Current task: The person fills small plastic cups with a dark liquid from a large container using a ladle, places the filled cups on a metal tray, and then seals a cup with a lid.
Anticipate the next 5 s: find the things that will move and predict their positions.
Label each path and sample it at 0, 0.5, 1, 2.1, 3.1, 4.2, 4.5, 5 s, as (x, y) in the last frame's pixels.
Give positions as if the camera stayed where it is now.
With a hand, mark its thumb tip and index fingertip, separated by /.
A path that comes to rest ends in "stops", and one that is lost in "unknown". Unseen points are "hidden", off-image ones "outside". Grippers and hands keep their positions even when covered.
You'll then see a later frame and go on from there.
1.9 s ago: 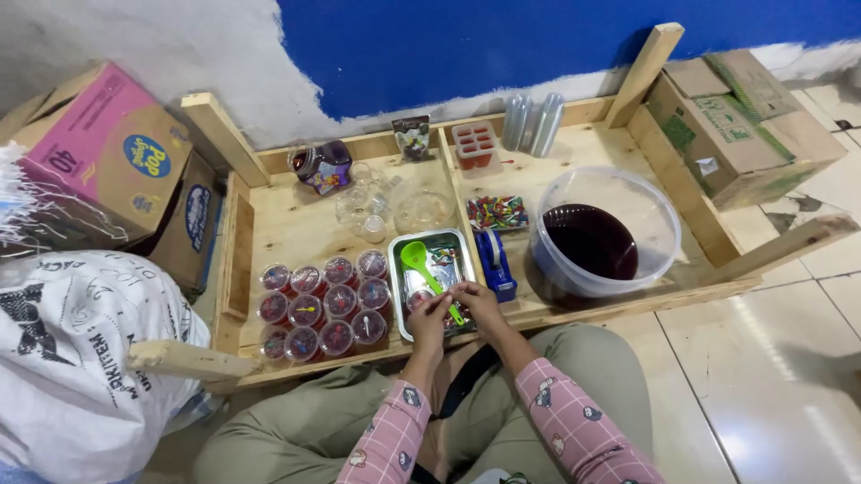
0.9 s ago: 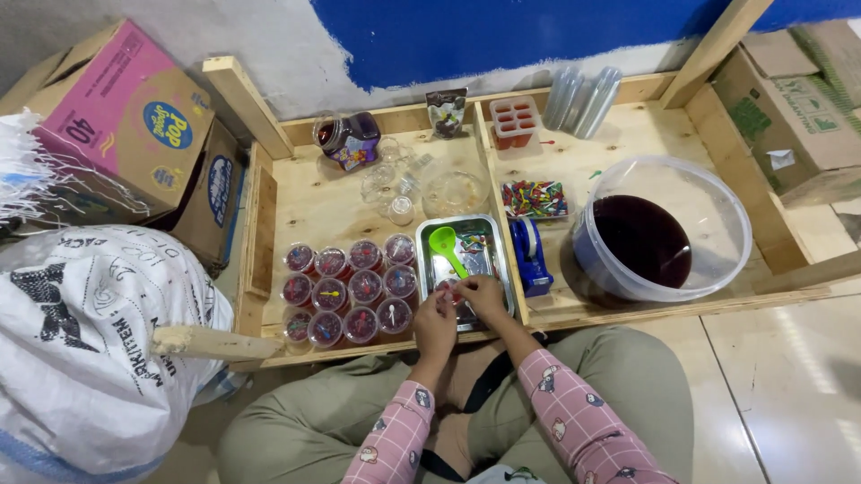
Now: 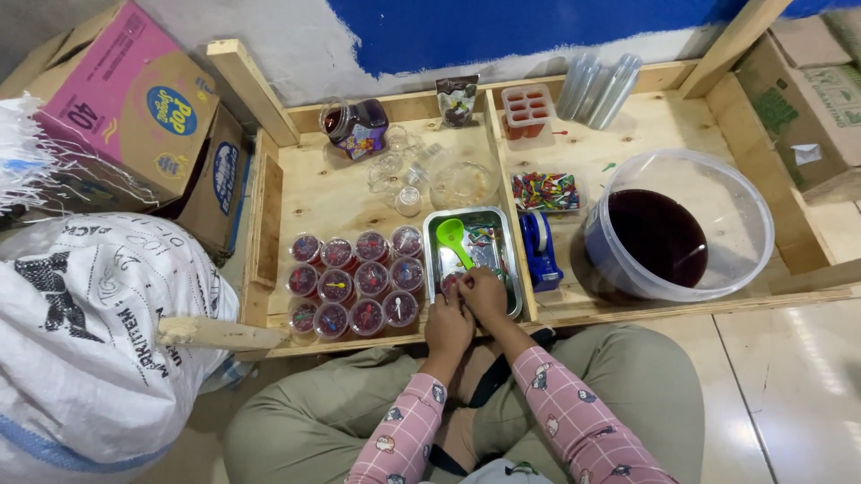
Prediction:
lidded cup of dark liquid: (452, 285) (453, 285) (452, 287) (458, 288) (333, 331) (290, 320) stops
left hand: (467, 310)/(455, 287) (465, 309)/(454, 289) (464, 311)/(453, 287) (459, 309)/(445, 283) (323, 338)/(317, 322) (293, 336)/(277, 326) (305, 334)/(287, 328) (311, 315)/(301, 300)
right hand: (458, 284)/(463, 285) (457, 284)/(467, 278) (459, 284)/(465, 279) (471, 278)/(477, 276) (352, 322)/(355, 320) (298, 307)/(305, 305) (297, 310)/(301, 306) (314, 297)/(319, 291)

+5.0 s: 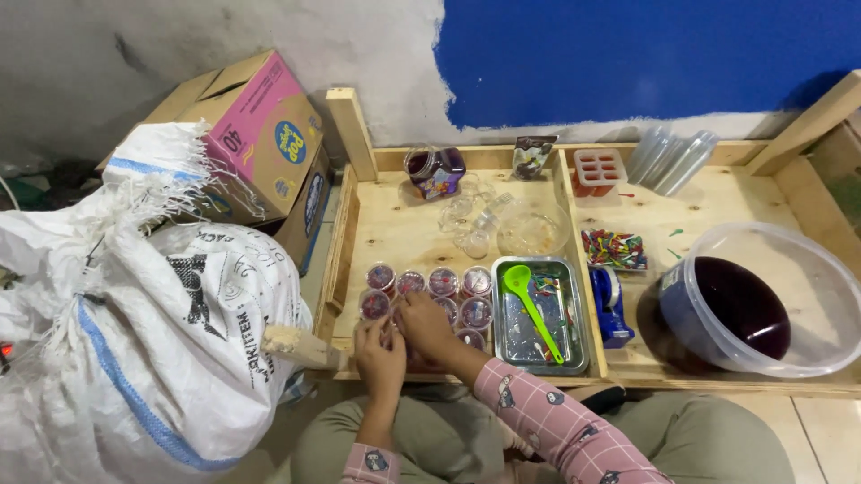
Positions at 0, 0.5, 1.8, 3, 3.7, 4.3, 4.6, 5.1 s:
green plastic ladle: (530, 307) (530, 307) (530, 307) (530, 307) (528, 300) (667, 240) (813, 276) (739, 285)
small clear plastic cup: (474, 243) (474, 243) (502, 232) (534, 322) (531, 324) (573, 312) (625, 313) (643, 315)
left hand: (394, 334)/(387, 318) (465, 259)/(457, 244) (512, 245)/(492, 228) (558, 328)/(528, 304) (554, 328)/(525, 305) (600, 328)/(566, 297) (646, 332)/(619, 297) (669, 335)/(640, 298)
right hand: (397, 317)/(402, 312) (488, 263)/(490, 259) (517, 226)/(536, 214) (568, 310)/(566, 301) (542, 329)/(557, 328) (690, 289)/(693, 289) (827, 321)/(832, 312) (755, 301)/(754, 292)

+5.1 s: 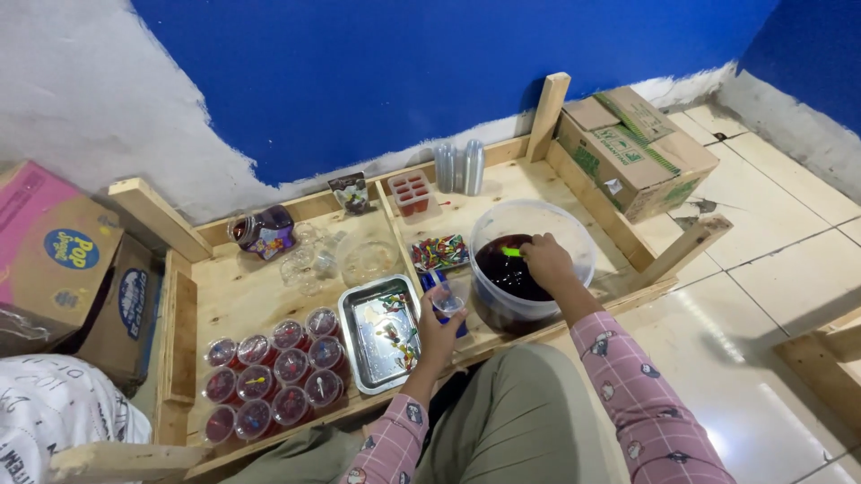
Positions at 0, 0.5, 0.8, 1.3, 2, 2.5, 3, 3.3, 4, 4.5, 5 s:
green plastic ladle: (513, 251) (510, 266) (508, 275) (518, 263) (509, 256) (513, 274) (511, 254) (517, 260) (531, 272) (550, 266) (547, 250)
small clear plastic cup: (448, 301) (446, 303) (443, 301) (440, 295) (437, 292) (442, 291) (447, 295) (446, 296) (446, 299) (442, 304) (432, 314)
left hand: (468, 310)/(441, 287) (463, 310)/(436, 290) (464, 309)/(435, 289) (460, 304)/(431, 281) (459, 302)/(429, 280) (462, 304)/(431, 282) (465, 307)/(436, 283) (464, 309)/(434, 284) (465, 311)/(436, 287) (463, 318)/(433, 292) (452, 329)/(423, 301)
right hand: (526, 260)/(525, 253) (534, 271)/(537, 276) (511, 265)/(513, 268) (526, 275)/(530, 273) (514, 254)/(514, 249) (513, 277)/(527, 277) (506, 257)/(507, 252) (515, 281)/(522, 272) (543, 233)/(546, 253) (603, 232)/(583, 254) (621, 221)/(590, 241)

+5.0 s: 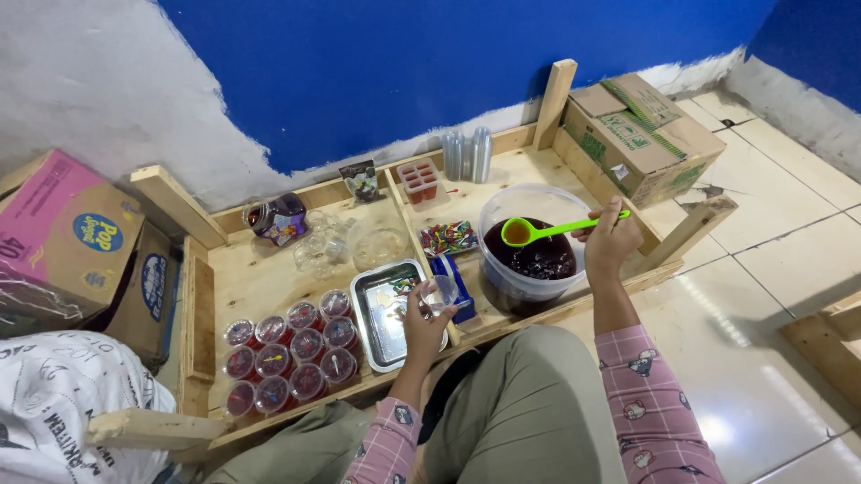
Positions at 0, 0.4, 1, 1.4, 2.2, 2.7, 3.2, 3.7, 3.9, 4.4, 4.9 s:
green plastic ladle: (549, 230) (472, 258) (423, 279) (420, 278) (412, 289) (501, 232) (547, 244) (532, 259) (534, 258) (543, 238) (487, 249)
small clear plastic cup: (437, 294) (408, 301) (393, 306) (392, 305) (394, 292) (409, 290) hidden hidden hidden (413, 291) (410, 293)
left hand: (456, 308)/(428, 283) (431, 313)/(401, 289) (412, 313)/(380, 290) (412, 308)/(379, 287) (417, 297)/(383, 274) (433, 293)/(401, 269) unknown
right hand: (621, 200)/(590, 220) (541, 219)/(516, 243) (470, 260)/(452, 278) (459, 274)/(445, 288) (427, 327)/(428, 318) (571, 237)/(549, 237) (563, 234)/(562, 241) (580, 235)/(569, 245) (587, 233)/(571, 246) (602, 221)/(579, 233) (555, 221)/(535, 240)

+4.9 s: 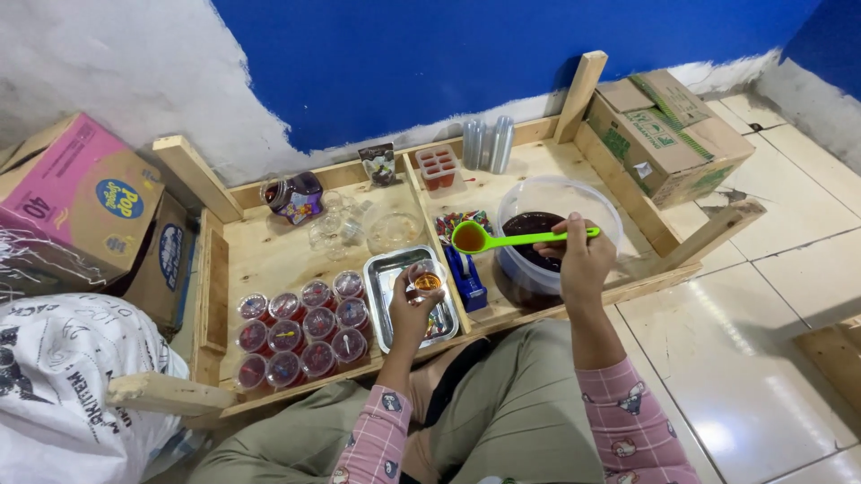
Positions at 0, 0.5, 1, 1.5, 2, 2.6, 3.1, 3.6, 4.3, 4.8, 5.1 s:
green plastic ladle: (509, 241) (456, 256) (443, 264) (432, 274) (509, 228) (547, 233) (550, 251) (572, 239) (482, 244) (439, 253) (434, 253)
small clear plastic cup: (425, 281) (419, 280) (419, 278) (416, 278) (417, 276) (416, 278) (412, 279) (411, 280) (400, 280) stops
left hand: (446, 293)/(415, 265) (442, 291)/(410, 263) (443, 289)/(409, 261) (440, 287)/(404, 263) (439, 286)/(405, 261) (437, 291)/(405, 264) (432, 292)/(400, 265) (429, 293)/(397, 266) (421, 295)/(387, 267) stops
right hand: (580, 216)/(558, 235) (498, 245)/(486, 260) (458, 297)/(457, 294) (452, 325)/(451, 314) (571, 242)/(549, 247) (561, 230)/(564, 235) (574, 231)/(571, 244) (631, 217)/(609, 233) (551, 211)/(530, 233) (491, 232)/(476, 252) (478, 245)/(465, 261)

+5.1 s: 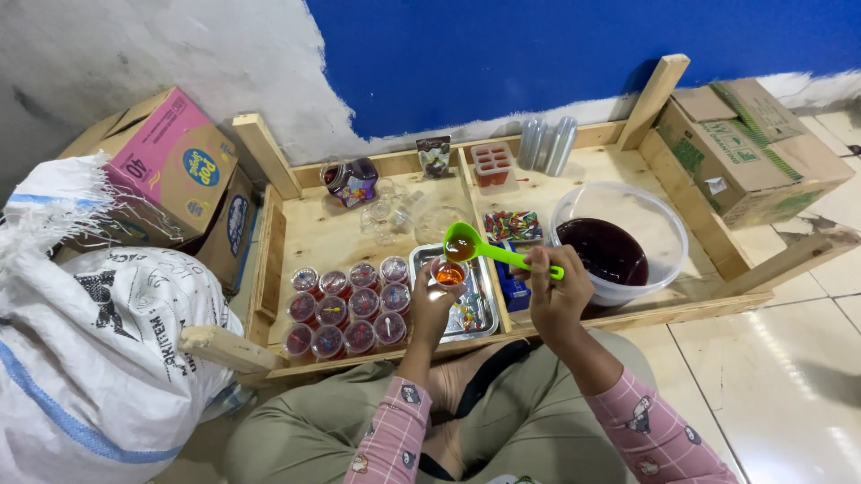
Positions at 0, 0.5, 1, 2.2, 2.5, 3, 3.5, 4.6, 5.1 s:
green plastic ladle: (492, 251) (486, 257) (466, 274) (603, 262) (618, 254) (613, 238) (530, 255) (503, 267) (581, 234)
right hand: (539, 248)/(523, 263) (513, 286)/(510, 288) (486, 327)/(488, 320) (620, 238)/(627, 250) (672, 236)/(658, 250) (694, 227)/(670, 242) (590, 239)/(575, 258) (551, 270)/(537, 284) (656, 245)/(633, 251)

